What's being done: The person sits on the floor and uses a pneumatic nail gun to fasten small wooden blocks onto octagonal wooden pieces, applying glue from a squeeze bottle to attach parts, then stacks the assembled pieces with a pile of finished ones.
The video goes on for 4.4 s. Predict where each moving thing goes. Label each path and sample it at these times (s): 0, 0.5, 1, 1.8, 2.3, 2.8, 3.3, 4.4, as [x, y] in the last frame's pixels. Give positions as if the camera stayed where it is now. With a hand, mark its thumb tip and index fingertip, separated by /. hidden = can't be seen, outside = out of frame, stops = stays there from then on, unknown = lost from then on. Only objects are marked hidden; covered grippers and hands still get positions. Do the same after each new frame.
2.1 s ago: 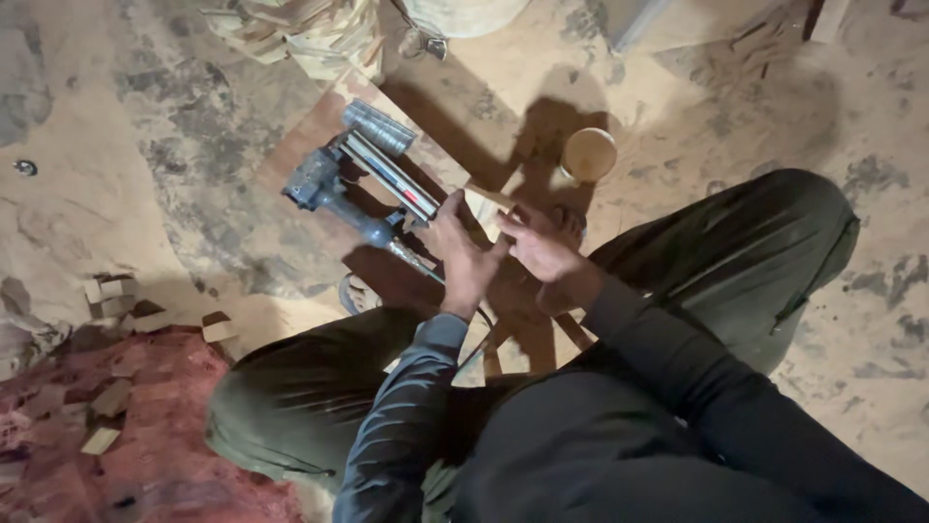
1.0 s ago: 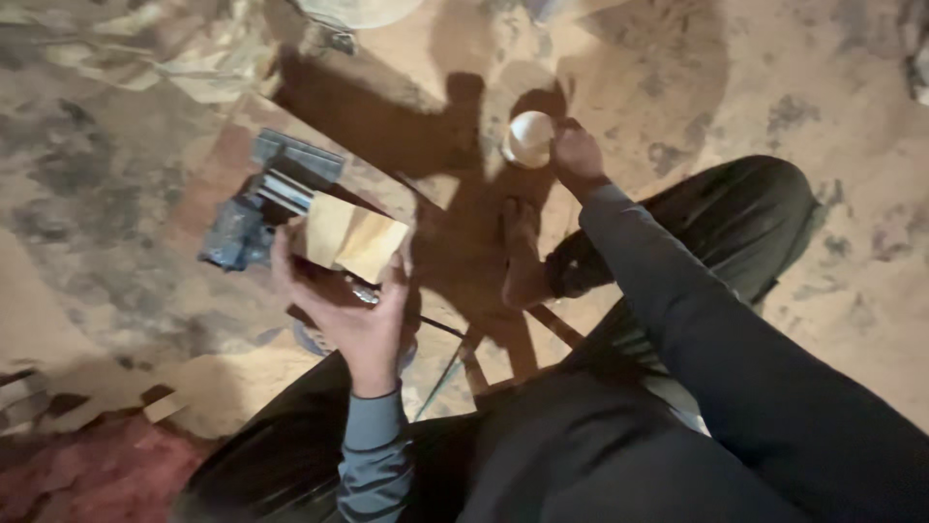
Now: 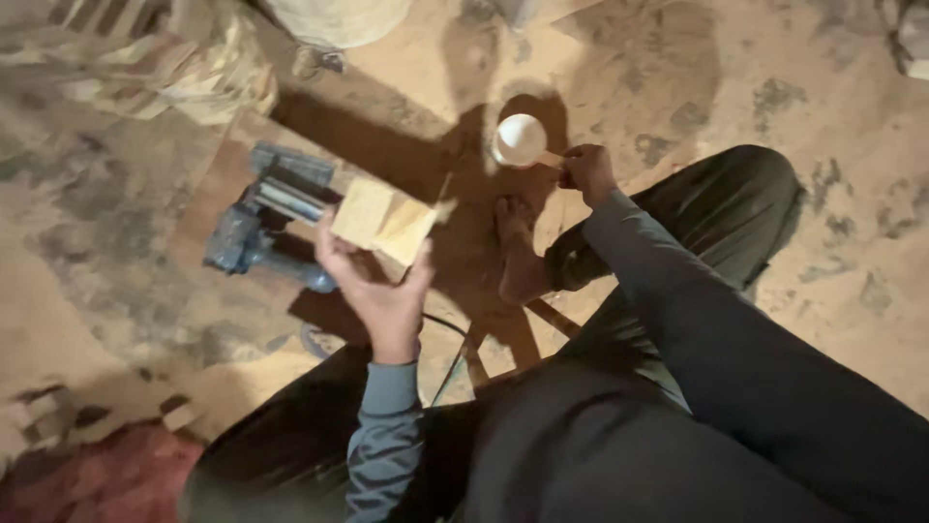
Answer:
flat wooden glue stick: [547, 158] [536, 122] [400, 298] [352, 282] [371, 237] [374, 233] [395, 234] [544, 128]
small wooden block: [361, 212] [364, 225] [316, 239] [333, 236] [330, 247] [340, 246] [314, 233] [202, 248]
small wooden block: [405, 230] [409, 234] [366, 243] [384, 237] [381, 260] [387, 254] [364, 245] [223, 254]
left hand: [429, 247]/[326, 211] [423, 247]/[321, 233] [396, 261]/[258, 263] [404, 271]/[244, 264] [403, 269]/[232, 279] [405, 273]/[247, 282] [391, 267]/[224, 271] [236, 252]/[180, 243]
right hand: [559, 153]/[558, 150] [564, 165]/[553, 141] [462, 292]/[433, 283] [433, 299]/[381, 287] [458, 268]/[420, 237] [463, 253]/[427, 242] [479, 238]/[438, 228] [537, 134]/[540, 129]

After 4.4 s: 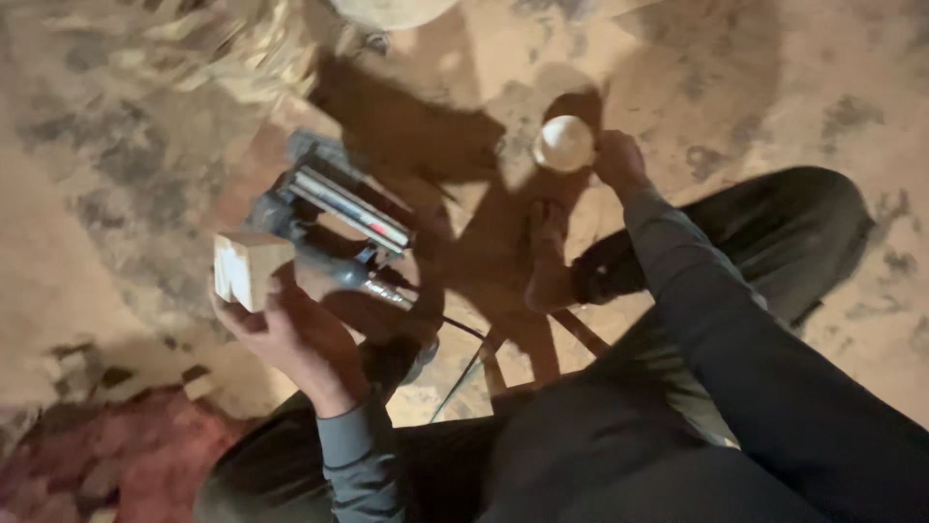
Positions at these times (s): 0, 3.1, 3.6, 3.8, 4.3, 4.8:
small wooden block: [239, 261] [226, 225] stops
small wooden block: [261, 275] [355, 255] [355, 255] [355, 255] [355, 255] hidden
octagonal wooden piece: hidden hidden [399, 282] [414, 298] [490, 292] [370, 247]
left hand: [274, 276]/[219, 260] outside [313, 300]/[273, 240] [364, 334]/[311, 276] [450, 312]/[441, 308] [352, 283]/[342, 281]
right hand: [584, 147]/[588, 142] [288, 67]/[288, 1] [453, 253]/[436, 259] [467, 245]/[441, 246] [504, 257]/[493, 234] [394, 218]/[392, 205]

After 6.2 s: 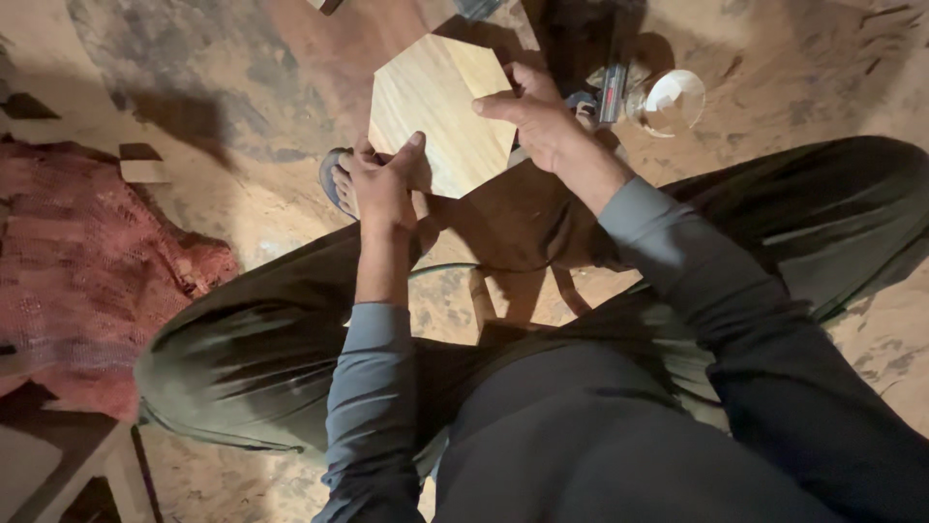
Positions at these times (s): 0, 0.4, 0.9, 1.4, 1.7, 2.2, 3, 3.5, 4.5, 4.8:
blue pneumatic nail gun: [598, 58] [598, 58] [598, 58] [598, 58] [567, 10] [653, 39] [478, 164] [456, 172] [621, 149] [723, 171]
left hand: [417, 137]/[395, 119] [413, 143]/[394, 127] [417, 136]/[394, 121] [418, 143]/[399, 132] [417, 142]/[398, 128] [428, 136]/[415, 121] [439, 122]/[420, 110] [437, 122]/[418, 114] [382, 124]/[351, 119] [358, 125]/[352, 118]
right hand: [477, 106]/[479, 79] [473, 109]/[475, 82] [475, 140]/[468, 128] [593, 55]/[614, 42] [540, 6]/outside [666, 29]/[673, 7] [516, 155]/[519, 144] [502, 167]/[501, 152] [668, 115]/[642, 124] [746, 143]/[715, 141]

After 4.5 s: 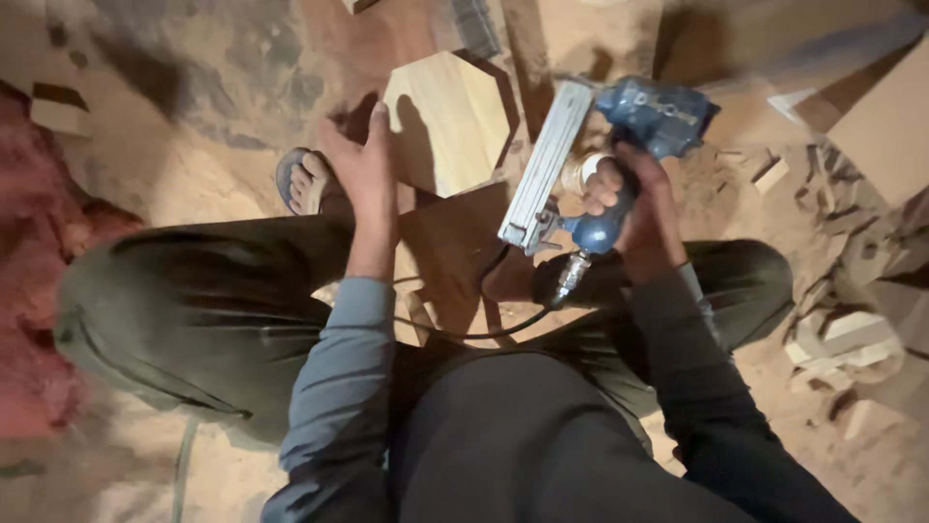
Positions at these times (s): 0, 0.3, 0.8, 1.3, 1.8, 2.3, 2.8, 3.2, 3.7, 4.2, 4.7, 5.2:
blue pneumatic nail gun: [610, 153] [659, 187] [666, 214] [677, 208] [667, 211] [684, 205] [684, 204] [684, 206] [693, 214] [671, 214] [692, 221] [634, 229]
octagonal wooden piece: [446, 123] [446, 123] [450, 109] [492, 119] [544, 119] stops
strip of metal nails: hidden hidden hidden hidden hidden [553, 68] [559, 65] [597, 40] hidden hidden hidden [586, 187]
left hand: [382, 109]/[350, 99] [352, 108]/[338, 106] [366, 70]/[341, 52] [425, 64]/[393, 59] [453, 32]/[432, 6] [548, 46]/[551, 47] [560, 45]/[562, 49] [583, 34]/[587, 23] [604, 227]/[602, 166] [586, 266]/[593, 240] [494, 233]/[487, 214] [603, 164]/[597, 164]
right hand: [628, 150]/[607, 154] [673, 186]/[653, 181] [675, 217]/[655, 206] [684, 216]/[663, 210] [673, 220]/[652, 210] [677, 220]/[658, 210] [680, 217]/[662, 208] [680, 217]/[664, 211] [685, 220]/[670, 209] [671, 209]/[657, 207] [689, 219]/[678, 215] [628, 227]/[620, 219]

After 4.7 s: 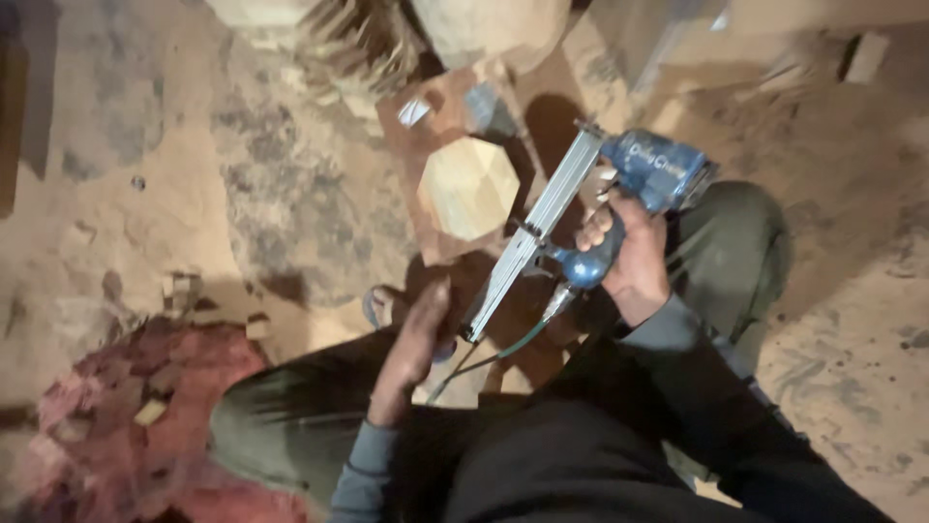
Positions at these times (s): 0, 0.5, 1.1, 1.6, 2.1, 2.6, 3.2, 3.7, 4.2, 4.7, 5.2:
blue pneumatic nail gun: [610, 196] [554, 232] [561, 232] [581, 212] [587, 216] [574, 153] [823, 122] [507, 178] [498, 176] [496, 190] [508, 187]
octagonal wooden piece: [469, 187] [469, 187] [469, 187] [469, 187] [469, 187] [484, 185] [487, 183] stops
strip of metal nails: hidden [494, 222] [523, 216] hidden hidden hidden hidden hidden hidden hidden hidden
left hand: [451, 291]/[456, 277] [499, 197]/[495, 200] [526, 201]/[514, 206] [455, 319]/[453, 298] [491, 246]/[486, 240] [453, 197]/[440, 193] [460, 193]/[454, 185] [466, 194]/[456, 188] [467, 189]/[453, 180] [471, 194]/[458, 186] [471, 192]/[459, 188]
right hand: [615, 194]/[608, 196] [555, 232]/[549, 228] [555, 232]/[551, 229] [593, 206]/[577, 206] [599, 214]/[585, 219] [571, 171]/[574, 156] [795, 113]/[794, 128] [512, 196]/[517, 188] [503, 194]/[505, 188] [503, 207]/[487, 187] [512, 202]/[499, 180]

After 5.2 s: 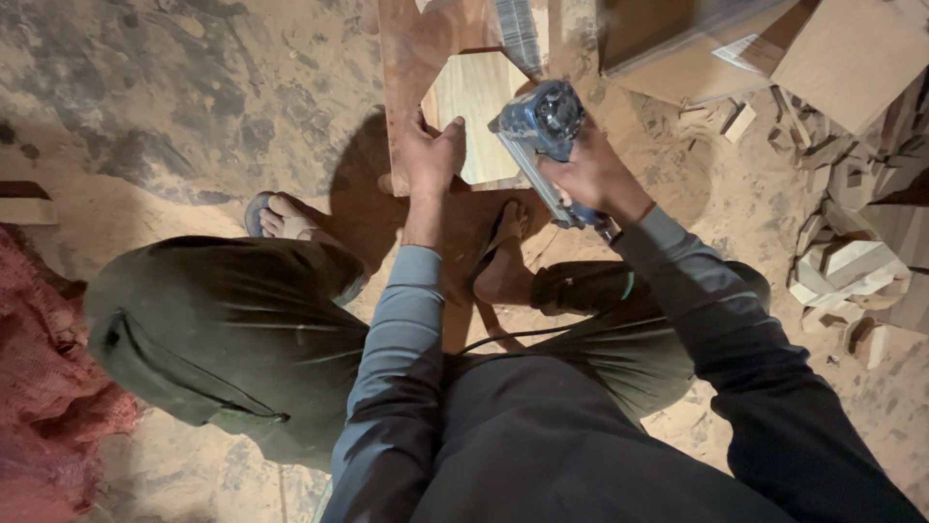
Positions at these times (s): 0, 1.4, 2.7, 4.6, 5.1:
blue pneumatic nail gun: [540, 138] [528, 134] hidden [464, 271] [464, 271]
octagonal wooden piece: [476, 116] [476, 117] [548, 177] hidden hidden
left hand: [460, 118]/[442, 105] [461, 116]/[444, 99] [509, 241]/[526, 229] [69, 335]/[39, 346] unknown
right hand: [540, 157]/[530, 126] [526, 157]/[521, 137] [405, 270]/[403, 244] unknown

